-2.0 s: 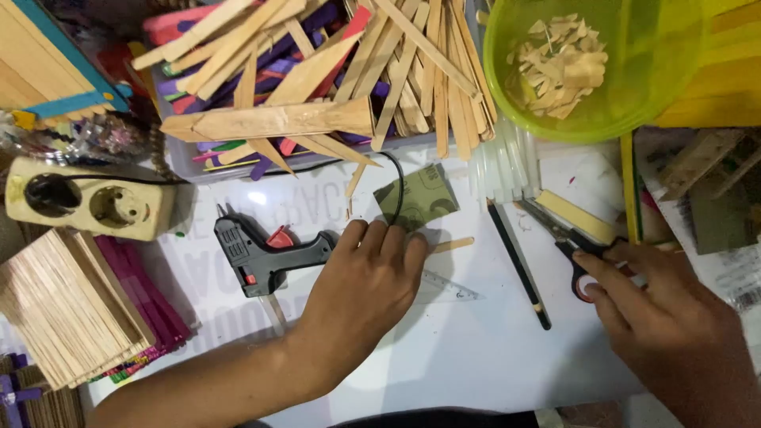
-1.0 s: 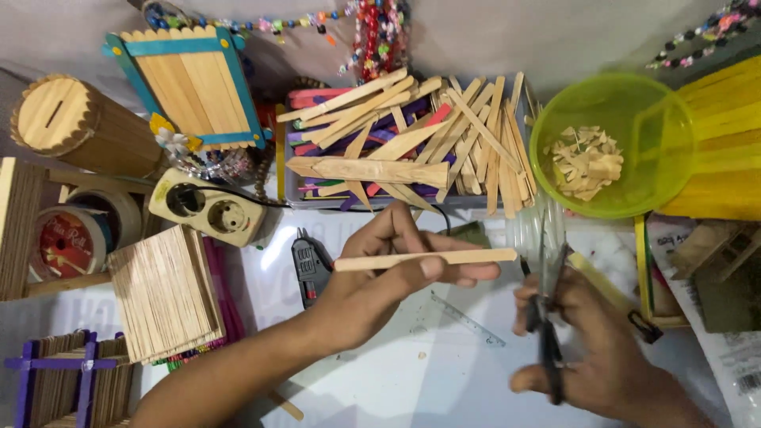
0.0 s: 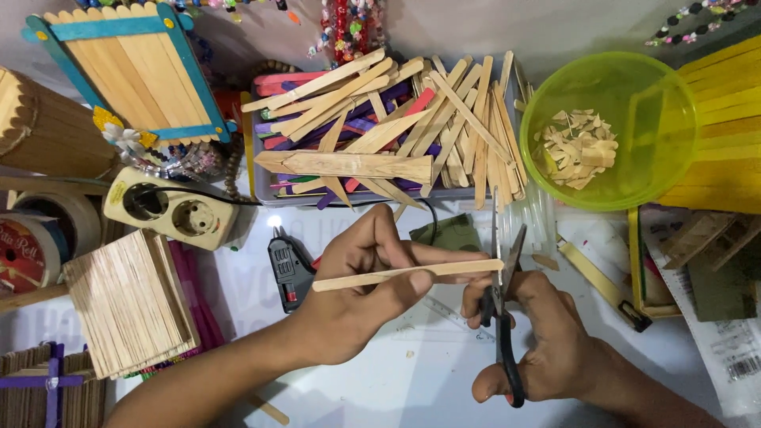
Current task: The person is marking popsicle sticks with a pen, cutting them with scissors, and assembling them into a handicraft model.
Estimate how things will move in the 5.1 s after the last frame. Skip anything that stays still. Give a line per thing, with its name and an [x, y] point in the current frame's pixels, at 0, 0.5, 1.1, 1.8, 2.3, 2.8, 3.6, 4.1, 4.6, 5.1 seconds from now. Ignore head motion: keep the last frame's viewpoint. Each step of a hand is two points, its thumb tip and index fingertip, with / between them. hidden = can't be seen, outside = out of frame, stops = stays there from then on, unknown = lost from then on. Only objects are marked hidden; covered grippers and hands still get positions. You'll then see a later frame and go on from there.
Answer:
black-handled scissors: [501, 302] [499, 300] [497, 299] [499, 299] [593, 263] [618, 261] [608, 269] [564, 278] [491, 311] [499, 321]
plain popsicle stick: [408, 275] [408, 273] [407, 272] [406, 274] [405, 274] [442, 262] [457, 288] [449, 265] [377, 232] [436, 261]
left hand: [421, 271]/[397, 273] [421, 268]/[397, 269] [425, 268]/[394, 265] [428, 270]/[397, 270] [429, 273]/[400, 273] [460, 291]/[467, 243] [461, 294]/[461, 280] [464, 289]/[495, 274] [360, 232]/[416, 218] [430, 267]/[432, 253]
right hand: [480, 391]/[483, 282] [478, 392]/[485, 288] [476, 386]/[483, 275] [468, 382]/[483, 276] [510, 336]/[519, 310] [514, 290]/[520, 273] [530, 326]/[549, 271] [501, 322]/[525, 266] [464, 385]/[469, 295] [485, 414]/[469, 315]

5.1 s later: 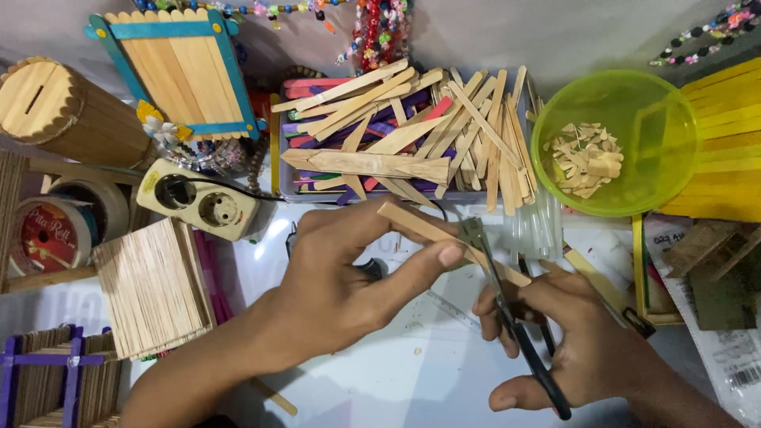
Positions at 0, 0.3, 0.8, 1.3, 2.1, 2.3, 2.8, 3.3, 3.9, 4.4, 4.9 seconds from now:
black-handled scissors: [507, 314] [532, 297] [654, 240] [650, 251] [558, 279] [484, 320] [502, 314] stops
plain popsicle stick: [455, 245] [480, 259] [540, 266] [493, 276] [419, 223] [407, 211] [458, 246] [463, 246] [461, 248] stops
left hand: [451, 249]/[452, 238] [455, 266]/[449, 278] [487, 294]/[485, 299] [470, 278]/[473, 287] [416, 222]/[415, 192] [403, 212]/[399, 193] [458, 246]/[423, 219] [460, 244]/[420, 234] [456, 241]/[412, 234] [454, 239]/[421, 236] [455, 243]/[424, 236]
right hand: [492, 399]/[478, 308] [508, 386]/[500, 299] [562, 279]/[583, 242] [557, 290]/[585, 248] [503, 352]/[519, 304] [472, 398]/[473, 311] [497, 414]/[478, 330] [506, 407]/[476, 325] [510, 407]/[476, 327] [500, 406]/[474, 327] [520, 407]/[483, 340]

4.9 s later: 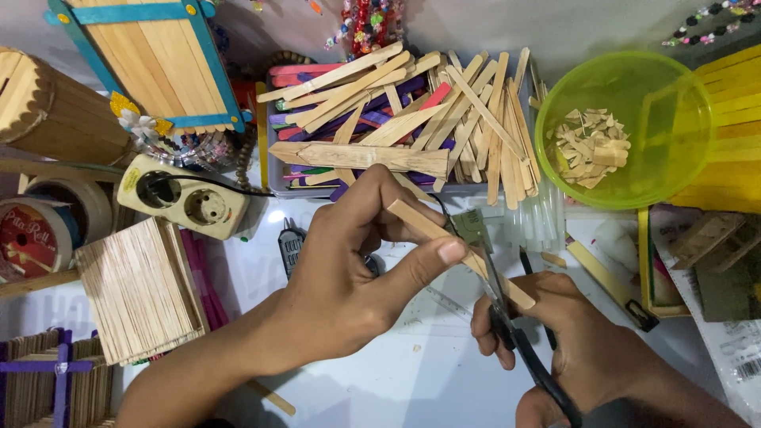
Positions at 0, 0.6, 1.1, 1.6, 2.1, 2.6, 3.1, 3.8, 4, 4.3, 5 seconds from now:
left hand: [457, 245]/[423, 238] [457, 250]/[436, 238] [456, 253]/[438, 238] [457, 252]/[443, 236] [457, 249]/[437, 238] [458, 250]/[441, 238] [459, 250]/[435, 235] [456, 246]/[431, 235] [460, 245]/[423, 234] [460, 245]/[416, 235] [461, 249]/[430, 238]
right hand: [528, 421]/[486, 342] [506, 427]/[489, 344] [506, 420]/[485, 341] outside/[486, 339] outside/[490, 344] [518, 427]/[490, 343] [514, 420]/[486, 342] [506, 426]/[482, 341] outside/[490, 346] outside/[491, 353] [495, 424]/[483, 341]

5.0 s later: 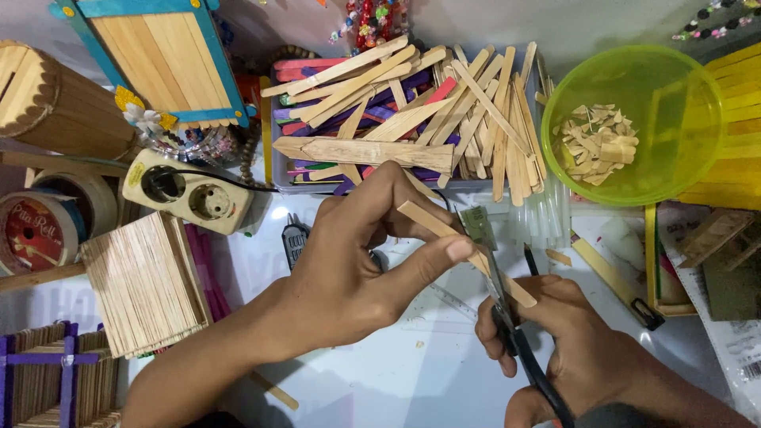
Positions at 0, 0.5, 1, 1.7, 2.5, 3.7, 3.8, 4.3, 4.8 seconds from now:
left hand: [465, 244]/[434, 233] [463, 246]/[444, 231] [465, 248]/[443, 233] [464, 249]/[419, 238] [466, 251]/[417, 236] [464, 252]/[425, 236] [469, 250]/[432, 235] [459, 236]/[468, 248] [464, 246]/[480, 255]

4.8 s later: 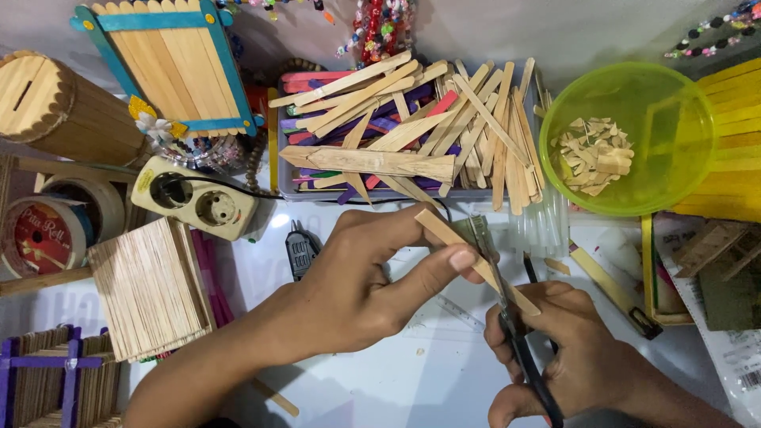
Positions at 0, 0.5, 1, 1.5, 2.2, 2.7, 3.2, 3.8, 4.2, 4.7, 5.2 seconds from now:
black-handled scissors: [510, 317] [509, 317] [509, 316] [538, 301] [569, 306] [548, 296] stops
plain popsicle stick: [477, 262] [475, 261] [475, 260] [463, 260] [436, 234] [509, 301] [521, 353] [588, 290] [624, 297] [577, 305] [543, 263]
popsicle stick airplane model: [367, 160] [367, 160] [367, 160] [367, 160] [367, 160] [367, 160] [367, 160] [368, 160] [411, 135] [644, 204] [610, 210]
left hand: [466, 254]/[481, 262] [464, 256]/[475, 264] [466, 254]/[473, 266] [470, 265]/[483, 277] [462, 281]/[452, 263] [476, 333]/[481, 314] [485, 370]/[474, 358] [274, 188]/[342, 134] [349, 205]/[362, 166] [519, 275]/[566, 235] [481, 265]/[525, 195]
right hand: [492, 424]/[497, 345] [482, 419]/[496, 347] [485, 418]/[502, 350] [508, 405]/[527, 345] [603, 360]/[581, 297] [544, 332]/[542, 263] [548, 342]/[545, 331] [598, 288]/[601, 281] [633, 306]/[638, 291] [595, 313]/[637, 296] [572, 268]/[598, 261]

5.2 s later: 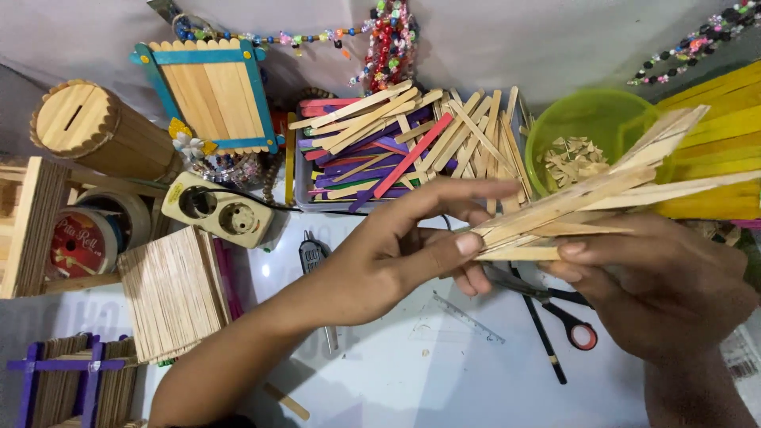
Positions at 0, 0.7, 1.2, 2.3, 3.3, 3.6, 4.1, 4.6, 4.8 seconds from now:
plain popsicle stick: [529, 253] [518, 267] [518, 258] [513, 253] [493, 264] [498, 262] [511, 352] stops
popsicle stick airplane model: [577, 200] [586, 198] [569, 205] [562, 206] [553, 201] [543, 214] [507, 166] [512, 173] [514, 177]
left hand: [476, 244]/[509, 190] [468, 240]/[509, 225] [481, 264]/[508, 231] [482, 270]/[505, 236] [476, 248]/[498, 245] [482, 274]/[491, 250] [434, 227]/[442, 209] [430, 229]/[455, 198] [436, 240]/[458, 203]
right hand: [554, 256]/[574, 248] [552, 264]/[571, 259] [537, 249]/[547, 256] [541, 247]/[570, 229] [520, 268]/[515, 263] [522, 273]/[509, 267] [467, 281]/[452, 259] [467, 280]/[429, 238] [470, 281]/[435, 250]

